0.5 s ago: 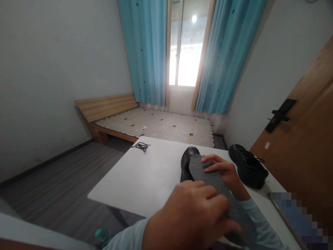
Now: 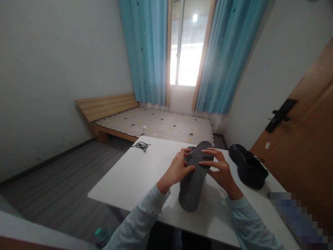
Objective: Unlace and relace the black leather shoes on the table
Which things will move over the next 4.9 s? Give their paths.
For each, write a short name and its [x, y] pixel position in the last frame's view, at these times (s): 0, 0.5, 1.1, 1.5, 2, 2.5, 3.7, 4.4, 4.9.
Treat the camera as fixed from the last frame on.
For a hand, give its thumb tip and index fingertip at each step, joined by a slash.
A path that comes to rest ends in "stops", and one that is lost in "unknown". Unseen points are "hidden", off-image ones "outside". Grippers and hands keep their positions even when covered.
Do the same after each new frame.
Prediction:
black leather shoe: [197, 174] [197, 174] [197, 174] [197, 174] [194, 170] [193, 171] [140, 158] [137, 159] [133, 158]
gray insole: [195, 176] [154, 162] [142, 163] stops
left hand: [194, 167]/[192, 152] [152, 155]/[158, 151] [138, 153]/[138, 147] [191, 176]/[191, 166] [202, 194]/[203, 179] [193, 191]/[194, 184] [138, 167]/[138, 165] [131, 169]/[135, 162] [179, 183]/[180, 179]
right hand: [203, 165]/[199, 162] [202, 165]/[197, 158] [201, 164]/[197, 159] [201, 164]/[197, 159] [202, 163]/[198, 158] [206, 160]/[202, 156] [207, 160]/[204, 162] [207, 161]/[204, 162] [233, 158]/[233, 154]

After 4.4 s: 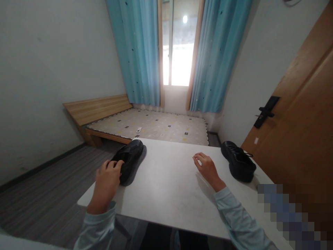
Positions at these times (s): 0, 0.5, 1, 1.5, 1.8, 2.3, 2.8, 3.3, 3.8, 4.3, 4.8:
black leather shoe: [238, 162] [239, 160] [235, 160] [233, 159] [225, 155] [194, 155] [187, 159] [183, 164] stops
black shoelace: [242, 153] [242, 153] [242, 153] [242, 153] [223, 144] [193, 145] [187, 149] [186, 155] [187, 156] [185, 155] [184, 155]
left hand: [120, 170]/[124, 164] [167, 180]/[169, 177] [180, 165]/[181, 166] [176, 160]/[179, 161] [174, 159]/[177, 159] [172, 156]/[175, 156] [178, 151]/[178, 150] [182, 159]/[184, 149] stops
right hand: [195, 158]/[193, 160] [219, 154]/[219, 150] [231, 161]/[236, 160] [232, 159]/[231, 158] [223, 150]/[223, 148] [194, 154]/[192, 152] [181, 163]/[179, 162] [175, 169]/[176, 171] [193, 153]/[191, 151] [185, 159]/[187, 158] [187, 157]/[187, 158]

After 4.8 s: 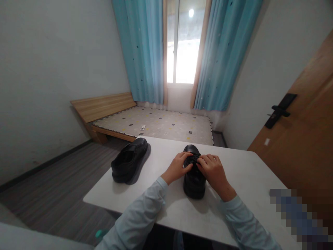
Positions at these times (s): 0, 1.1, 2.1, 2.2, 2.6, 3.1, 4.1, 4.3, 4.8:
black shoelace: [195, 160] [201, 159] [203, 161] [203, 162] [198, 161] stops
left hand: [192, 165]/[194, 155] [191, 165]/[192, 154] [190, 166]/[193, 155] [190, 166]/[193, 155] [193, 165]/[195, 159] [185, 154]/[186, 155] [194, 163]/[195, 158] stops
right hand: [198, 161]/[198, 163] [210, 155]/[209, 158] [218, 149]/[217, 152] [215, 150]/[215, 153] [202, 158]/[202, 159] [199, 162]/[198, 159] [198, 162]/[197, 159] stops

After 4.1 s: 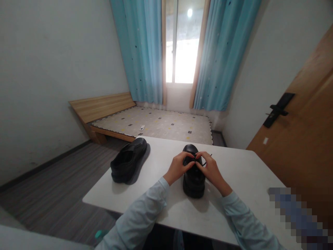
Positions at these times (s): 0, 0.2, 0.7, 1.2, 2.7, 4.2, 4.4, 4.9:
black shoelace: [197, 160] [197, 160] [196, 160] [196, 159] [195, 159] [196, 159] [198, 159] [205, 164]
right hand: [198, 161]/[196, 159] [198, 161]/[196, 159] [198, 161]/[195, 159] [198, 160]/[195, 159] [197, 160]/[196, 162] [198, 159]/[200, 159] [201, 156]/[204, 157] [209, 151]/[212, 150]

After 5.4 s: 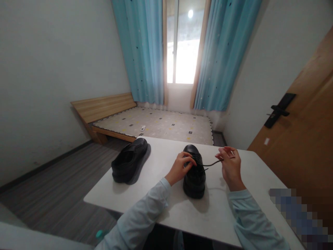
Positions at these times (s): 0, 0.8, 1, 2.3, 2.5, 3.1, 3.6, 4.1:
black shoelace: [207, 165] [198, 159] [198, 159] [201, 160] stops
left hand: [192, 164]/[196, 165] [193, 164]/[193, 156] [192, 164]/[193, 156] [192, 166]/[194, 159] stops
right hand: [220, 149]/[225, 148] [199, 158]/[200, 158] [199, 158]/[200, 159] [202, 160]/[204, 155] [203, 157]/[206, 155] [205, 157]/[205, 156] [207, 159]/[205, 158] [203, 162]/[206, 164]

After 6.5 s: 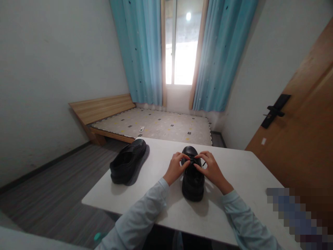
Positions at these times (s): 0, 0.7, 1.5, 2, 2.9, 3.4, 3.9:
black shoelace: [193, 160] [194, 162] [195, 159] [191, 158] [186, 159] [186, 154] [187, 156]
left hand: [189, 162]/[190, 160] [190, 161]/[190, 161] [195, 157]/[194, 155] [189, 156]/[186, 153] [186, 163]/[185, 160] [182, 152]/[180, 152] [184, 154]/[184, 155]

